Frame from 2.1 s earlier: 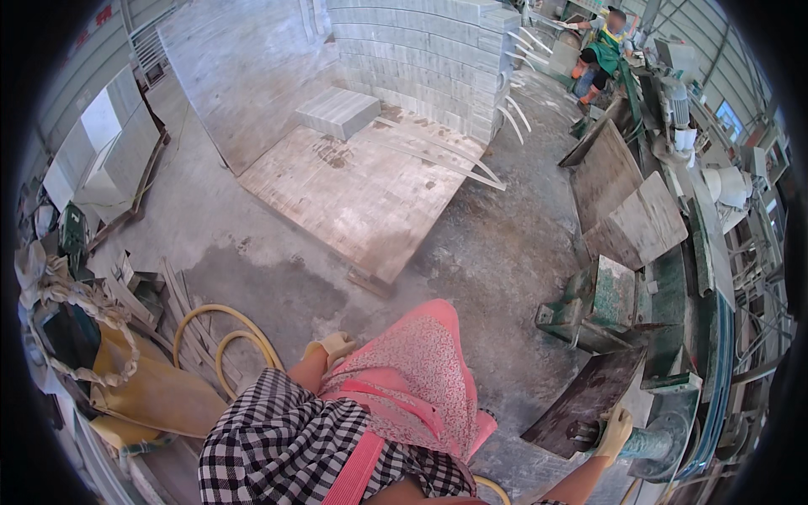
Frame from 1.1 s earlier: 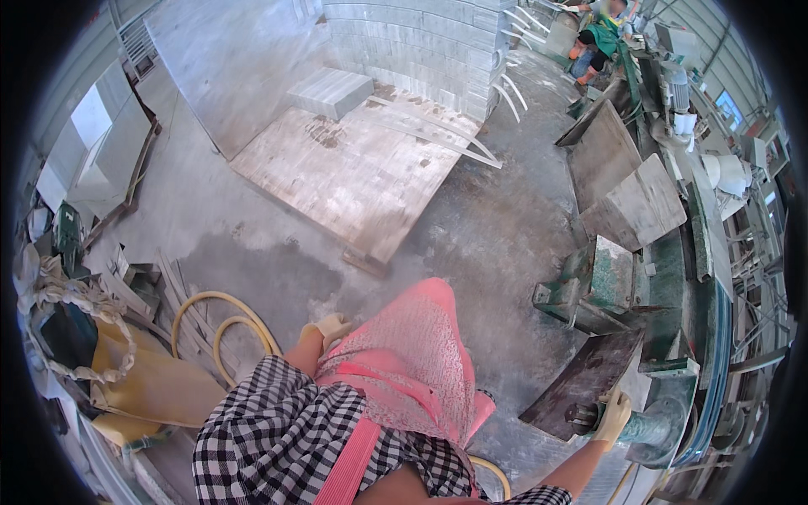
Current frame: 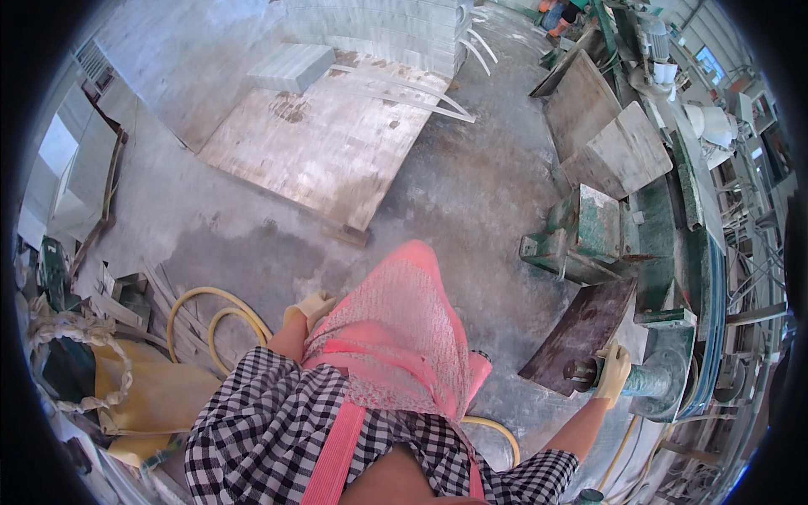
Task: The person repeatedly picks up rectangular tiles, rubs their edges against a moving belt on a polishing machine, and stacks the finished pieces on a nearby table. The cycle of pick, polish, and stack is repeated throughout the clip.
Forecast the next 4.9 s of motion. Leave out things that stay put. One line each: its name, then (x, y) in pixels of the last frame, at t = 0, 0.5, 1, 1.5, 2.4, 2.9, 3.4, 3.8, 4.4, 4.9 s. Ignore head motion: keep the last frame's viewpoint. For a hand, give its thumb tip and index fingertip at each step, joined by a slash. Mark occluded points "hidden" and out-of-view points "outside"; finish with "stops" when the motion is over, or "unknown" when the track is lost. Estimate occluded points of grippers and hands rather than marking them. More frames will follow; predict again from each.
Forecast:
long thin white strip: (401, 101) (401, 101) (401, 101) (401, 101) (370, 122) (379, 88) stops
long thin white strip: (407, 85) (407, 85) (407, 85) (407, 85) (407, 85) (407, 85) (407, 85) (391, 67) (382, 49) (382, 49)
left hand: (337, 301)/(334, 305) (328, 297)/(325, 305) (330, 310)/(325, 318) (331, 270)/(334, 281) (404, 258)/(409, 273) (442, 258)/(451, 276) (422, 256)/(428, 271) (413, 238)/(419, 256) (424, 235)/(429, 254) (387, 223)/(396, 234)
right hand: (617, 340)/(609, 347) (616, 337)/(608, 344) (607, 366)/(600, 375) (493, 161)/(498, 163) (438, 151)/(444, 152) (380, 94)/(368, 86) (479, 121)/(479, 122) (457, 114)/(460, 113) (467, 127)/(472, 124) (462, 145)/(470, 150)

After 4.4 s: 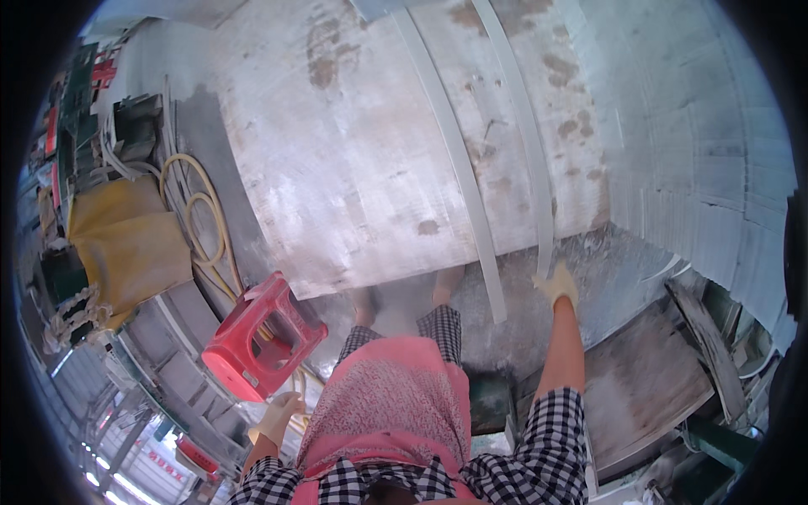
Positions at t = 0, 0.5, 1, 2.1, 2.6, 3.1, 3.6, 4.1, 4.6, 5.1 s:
left hand: (296, 397)/(299, 395) (278, 372)/(288, 371) (275, 402)/(288, 400) (329, 410)/(332, 405) (351, 411)/(356, 406) (370, 419)/(374, 413) (338, 441)/(343, 433) (358, 446)/(359, 440) (357, 470)/(356, 459) (428, 353)/(435, 343)
right hand: (537, 278)/(554, 272) (455, 338)/(470, 332) (430, 274)/(452, 283) (355, 300)/(374, 291) (282, 291)/(295, 267) (237, 350)/(247, 342) (232, 322)/(238, 317) (233, 335)/(234, 328) (232, 388)/(229, 377) (272, 410)/(270, 401)

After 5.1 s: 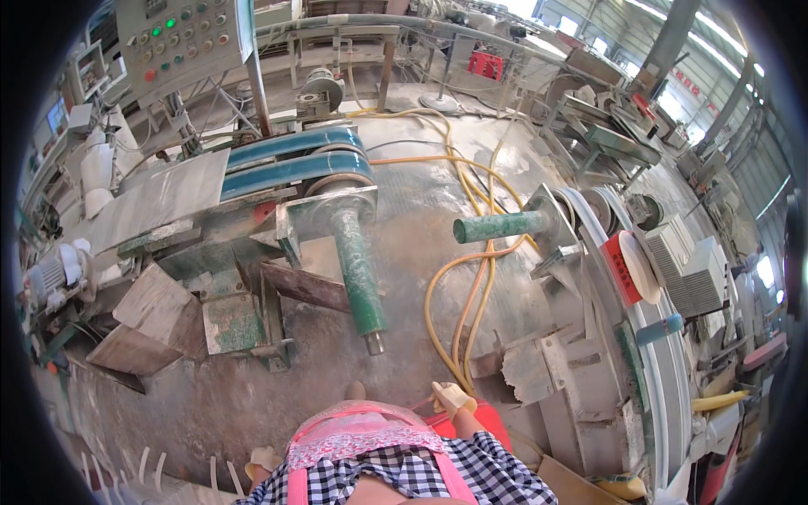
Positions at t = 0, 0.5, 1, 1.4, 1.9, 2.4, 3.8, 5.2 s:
stack of grey rectangular tiles: (208, 179) (208, 179) (208, 179) (208, 179) (208, 179) (211, 176) (228, 150) (222, 155)
left hand: (273, 446)/(272, 449) (256, 394)/(258, 396) (218, 379)/(224, 382) (235, 384)/(240, 388) (175, 304)/(180, 309) (198, 217)/(185, 206) (206, 195)/(196, 190) (214, 166)/(218, 170)
right hand: (433, 385)/(431, 396) (431, 332)/(423, 344) (319, 270)/(318, 285) (258, 235)/(264, 248) (235, 175)/(242, 166) (229, 181)/(235, 170) (241, 173)/(239, 172) (229, 170)/(231, 167)

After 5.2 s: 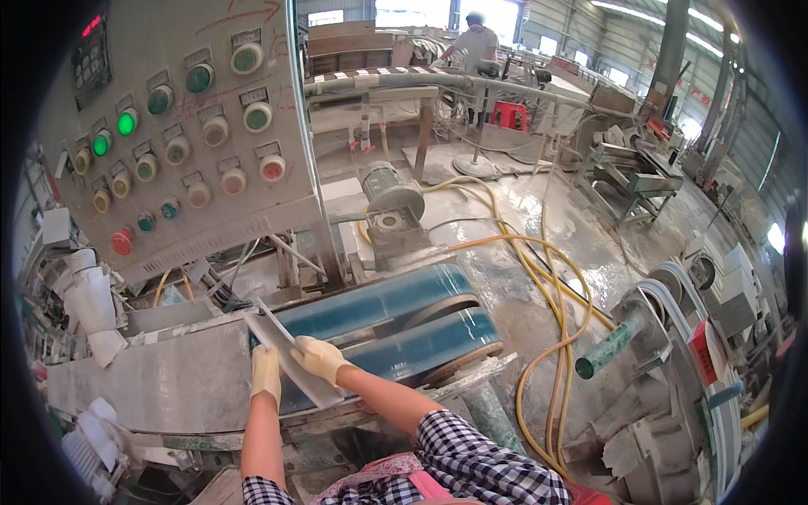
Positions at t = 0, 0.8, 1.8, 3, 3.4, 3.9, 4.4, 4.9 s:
stack of grey rectangular tiles: (290, 347) (289, 341) (292, 340) (297, 351) (298, 340) (297, 335) (301, 334) (302, 345)
left hand: (271, 345)/(277, 346) (260, 372)/(228, 349) (250, 349)/(243, 342) (272, 352)/(275, 353) (223, 358)/(213, 350) (212, 385)/(184, 368) (191, 368)/(191, 363) (277, 342)/(282, 340)
right hand: (299, 355)/(299, 347) (305, 366)/(304, 352) (298, 362)/(307, 343) (296, 358)/(316, 348) stops

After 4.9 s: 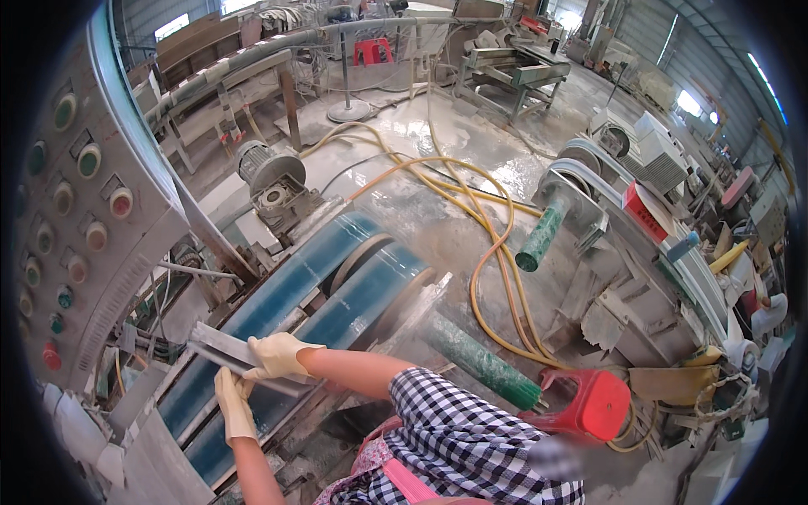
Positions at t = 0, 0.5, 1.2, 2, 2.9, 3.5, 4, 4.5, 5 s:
stack of grey rectangular tiles: (244, 360) (240, 352) (255, 399) (273, 389) (284, 365) (353, 494) outside outside outside
left hand: (227, 367)/(230, 363) (218, 344)/(223, 317) (260, 424)/(238, 417) (217, 424)/(219, 411) (274, 410)/(247, 396) outside outside outside outside
right hand: (252, 376)/(261, 348) (264, 365)/(262, 349) (289, 396)/(259, 382) (312, 373)/(305, 322) (321, 366)/(315, 360) (339, 435)/(341, 431) outside outside unknown

